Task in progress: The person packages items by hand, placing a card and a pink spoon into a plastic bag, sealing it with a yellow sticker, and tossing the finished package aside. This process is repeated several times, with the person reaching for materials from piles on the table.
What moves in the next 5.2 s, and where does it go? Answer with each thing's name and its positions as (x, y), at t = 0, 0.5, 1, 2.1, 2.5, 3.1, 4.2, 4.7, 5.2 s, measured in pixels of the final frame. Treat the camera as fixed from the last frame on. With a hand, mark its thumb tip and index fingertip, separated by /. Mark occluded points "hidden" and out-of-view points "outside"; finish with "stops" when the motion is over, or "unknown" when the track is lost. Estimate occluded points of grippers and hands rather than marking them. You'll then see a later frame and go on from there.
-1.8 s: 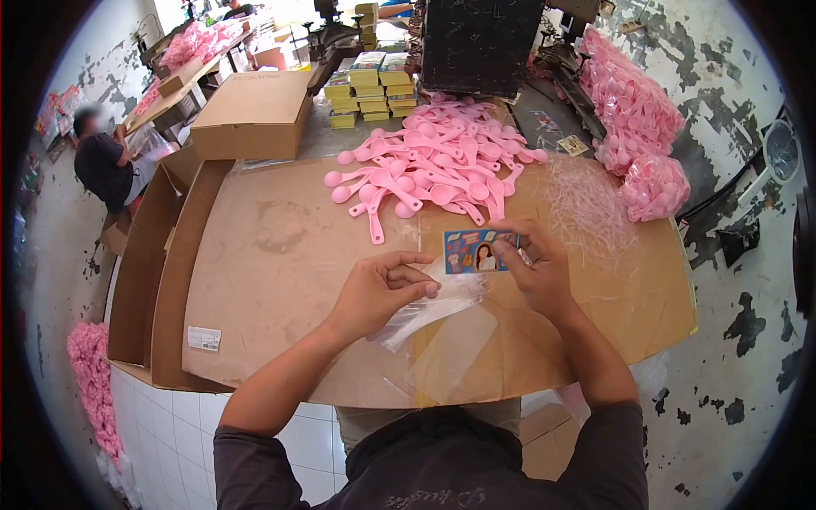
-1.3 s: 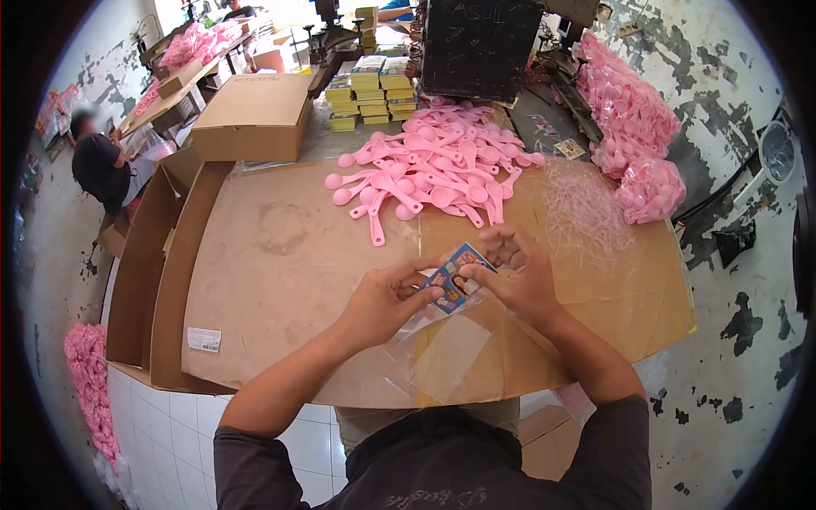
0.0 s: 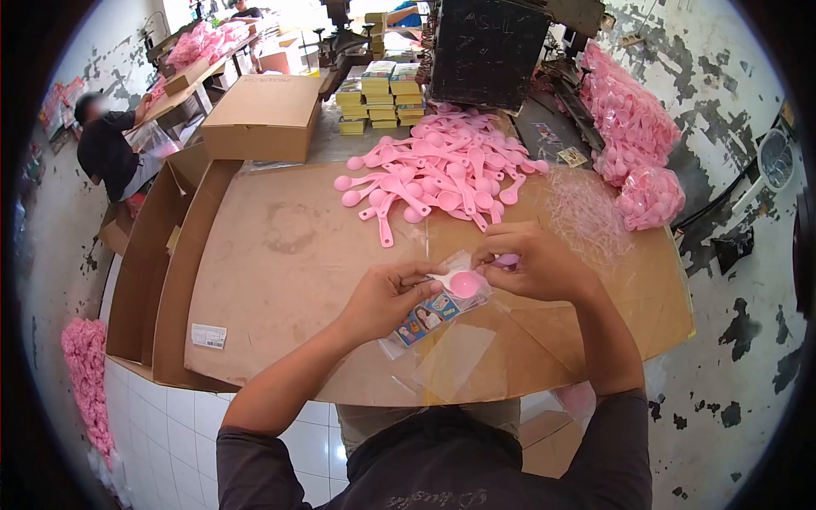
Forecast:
blue picture card with yellow back: (425, 319) (431, 325) hidden (434, 313) (431, 303) (447, 295) (452, 301) (448, 286) (197, 168)
clear plastic bag: (436, 306) (435, 314) (453, 299) (433, 304) (431, 293) (447, 291) (452, 298) (448, 286) (200, 164)
pink plastic spoon: (478, 278) (434, 311) (454, 304) hidden hidden hidden (453, 333) (318, 233) (214, 143)
left hand: (439, 285)/(446, 270) (443, 290)/(455, 280) (432, 277)/(437, 239) (429, 281)/(432, 240) (421, 263)/(420, 231) (427, 271)/(434, 254) (429, 280)/(437, 269) (426, 268)/(430, 247) (200, 192)/(213, 179)
right hand: (486, 270)/(478, 263) (462, 272)/(417, 250) (468, 275)/(463, 272) (508, 221)/(505, 222) (617, 209)/(611, 184) (466, 270)/(459, 256) (474, 270)/(466, 264) (468, 287)/(455, 260) (489, 331)/(484, 323)

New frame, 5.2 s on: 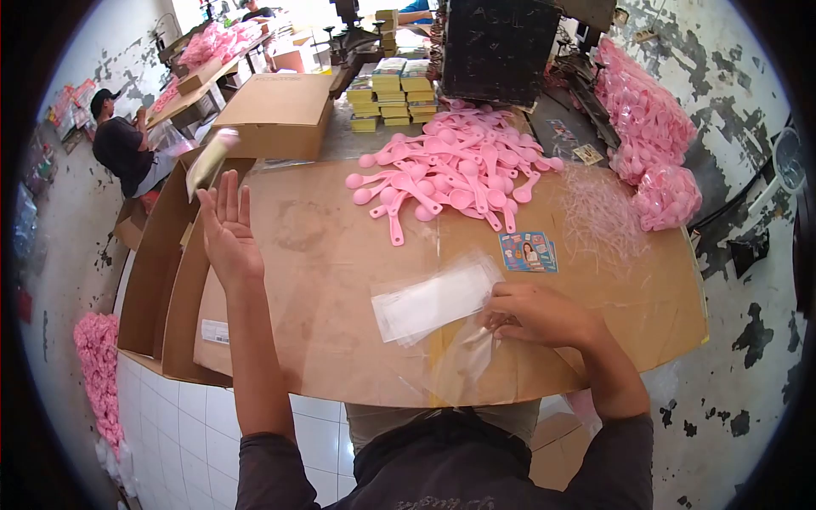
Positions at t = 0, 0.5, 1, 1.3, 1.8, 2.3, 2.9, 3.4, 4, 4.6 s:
clear plastic bag: (464, 357) (463, 304) (419, 319) (427, 311) (426, 322) (435, 311) (430, 309) (436, 322) (428, 321) (456, 295)
blue picture card with yellow back: (528, 251) (528, 251) (524, 252) (513, 257) (480, 288) (433, 315) (429, 313) (430, 328) (430, 327) (457, 298)
pink plastic spoon: hidden hidden hidden hidden hidden hidden (501, 235) (462, 291) (431, 316) (463, 294)
left hand: (208, 191)/(221, 178) (463, 313)/(473, 275) (440, 281)/(445, 277) (443, 274)/(447, 283) (452, 295)/(456, 293) (444, 285)/(449, 276) (439, 278)/(448, 270) (449, 292)/(458, 288) (441, 284)/(453, 280) (439, 314)/(452, 267)
right hand: (498, 333)/(494, 324) (494, 309)/(492, 295) (540, 251)/(539, 231) (535, 250)/(532, 238) (500, 271)/(490, 258) (473, 278)/(465, 271) (514, 236)/(494, 221) (476, 284)/(444, 257) (472, 305)/(439, 263) (471, 280)/(473, 271)

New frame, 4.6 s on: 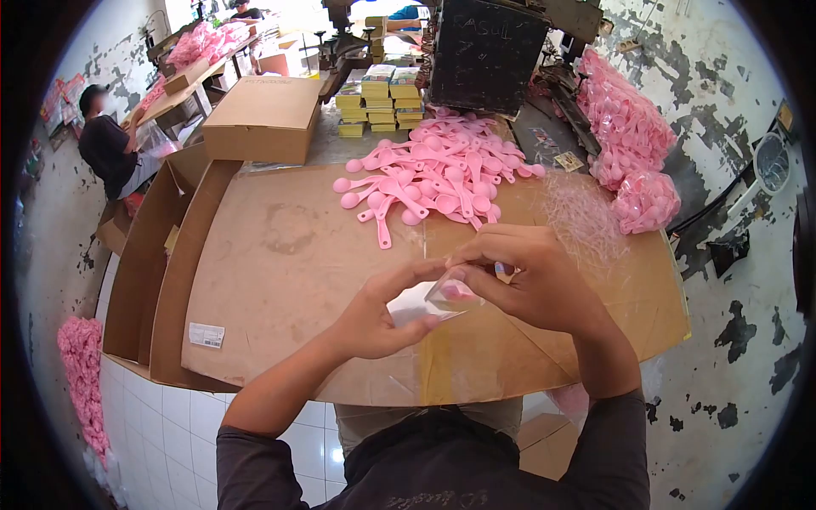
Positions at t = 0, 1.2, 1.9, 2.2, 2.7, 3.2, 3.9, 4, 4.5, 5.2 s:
clear plastic bag: (450, 292) (433, 319) (441, 315) (444, 310) (451, 311) (454, 313) (415, 274) (321, 207) hidden hidden
blue picture card with yellow back: (450, 296) (433, 330) (440, 324) (443, 316) (451, 316) (453, 318) (415, 279) (324, 211) hidden hidden
pink plastic spoon: (455, 292) (436, 301) (443, 294) (443, 284) (449, 283) (449, 283) hidden hidden hidden hidden
blue picture card with yellow back: hidden (514, 247) (514, 247) (514, 247) (514, 247) (514, 247) (514, 247) (514, 247) (515, 249) (487, 253)
left hand: (431, 312)/(443, 267) (432, 287)/(440, 260) (437, 283)/(444, 269) (432, 282)/(440, 272) (429, 288)/(443, 278) (435, 290)/(446, 276) (391, 272)/(397, 252) (290, 211)/(302, 190) (433, 276)/(425, 257) (421, 263)/(427, 253)
right hand: (464, 278)/(465, 270) (616, 217)/(614, 201) (521, 259)/(517, 237) (466, 288)/(456, 272) (477, 281)/(468, 274) (476, 283)/(466, 273) (491, 246)/(482, 230) (514, 232)/(511, 214) (518, 250)/(523, 231) (493, 266)/(486, 251)

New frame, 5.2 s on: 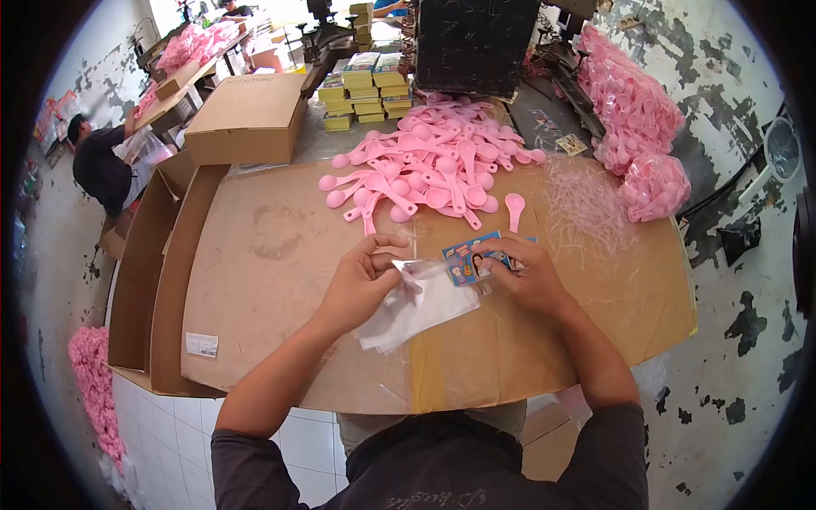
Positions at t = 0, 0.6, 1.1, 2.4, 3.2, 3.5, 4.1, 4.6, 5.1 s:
blue picture card with yellow back: (474, 259) (471, 247) (453, 292) (414, 338) (413, 343) (411, 347) (404, 349) (410, 357) (414, 364)
clear plastic bag: (408, 293) (410, 310) (420, 320) (427, 322) (436, 302) (431, 315) (419, 324) (421, 335) (423, 342)
pink plastic spoon: (514, 210) (514, 210) (514, 210) (462, 303) (440, 307) (421, 354) (409, 366) (393, 374) (395, 381)
left hand: (407, 268)/(413, 256) (427, 291)/(432, 280) (438, 307)/(445, 297) (435, 309)/(444, 292) (415, 316)/(432, 266) (425, 299)/(434, 277) (416, 293)/(425, 265) (427, 311)/(427, 265) (426, 313)/(429, 272)
right hand: (487, 266)/(479, 251) (491, 262)/(491, 242) (468, 283)/(463, 261) (477, 293)/(467, 280) (464, 279)/(462, 269) (451, 283)/(449, 272) (439, 271)/(439, 259) (447, 257)/(449, 245) (439, 290)/(442, 273)

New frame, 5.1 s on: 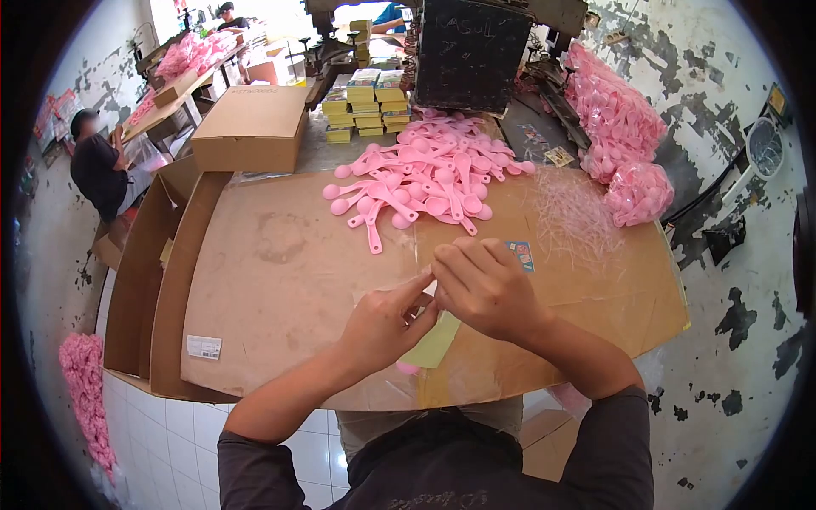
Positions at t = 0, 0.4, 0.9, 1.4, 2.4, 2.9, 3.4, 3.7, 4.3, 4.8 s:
blue picture card with yellow back: (431, 340) (427, 316) (430, 311) (438, 301) (440, 294) (438, 284) (139, 221) hidden hidden hidden
clear plastic bag: (431, 331) (427, 309) (430, 305) (438, 300) (440, 296) (438, 288) (139, 218) hidden hidden hidden
pink plastic spoon: (408, 366) (420, 342) (426, 338) (434, 331) (442, 330) (440, 326) (138, 231) hidden hidden hidden
blue picture card with yellow back: (516, 256) (516, 256) (516, 256) (516, 256) (516, 256) (514, 256) (512, 255) (529, 236) (561, 205) (460, 286)
clear plastic bag: hidden hidden hidden hidden hidden hidden hidden hidden (427, 304) (408, 303)
left hand: (432, 306)/(434, 269) (419, 286)/(422, 256) (418, 277)/(418, 248) (422, 281)/(428, 265) (414, 279)/(423, 259) (418, 287)/(419, 273) (160, 211)/(191, 197) (393, 268)/(388, 231) (417, 281)/(412, 259) (408, 273)/(409, 273)
right hand: (444, 284)/(448, 267) (561, 209)/(555, 196) (489, 275)/(479, 249) (458, 275)/(450, 267) (459, 289)/(445, 266) (465, 274)/(450, 249) (515, 265)/(508, 239) (536, 235)/(531, 223) (560, 209)/(559, 198) (468, 291)/(453, 278)

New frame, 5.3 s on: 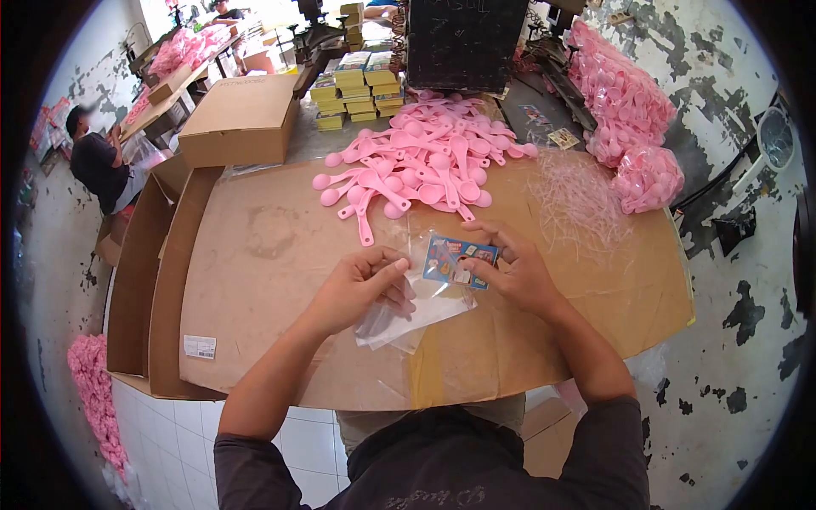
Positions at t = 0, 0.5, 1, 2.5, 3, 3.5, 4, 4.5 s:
blue picture card with yellow back: (460, 261) (452, 278) (432, 287) (409, 305) (416, 318) (412, 333) (407, 352) (399, 334)
clear plastic bag: (398, 303) (404, 311) (407, 323) (407, 314) (418, 311) (431, 295) (413, 332) (407, 321)
pink plastic spoon: hidden hidden hidden (461, 244) (409, 316) (429, 294) hidden hidden
left hand: (402, 268)/(410, 269) (418, 281)/(423, 282) (419, 289)/(428, 283) (418, 287)/(424, 271) (415, 293)/(431, 274) (421, 322)/(425, 266) (410, 304)/(416, 261) (409, 299)/(421, 257)
right hand: (472, 265)/(464, 235) (466, 272)/(458, 241) (449, 275)/(445, 252) (489, 211)/(483, 194) (452, 252)/(438, 243) (448, 279)/(438, 268) (424, 277)/(415, 258) (511, 209)/(508, 203)

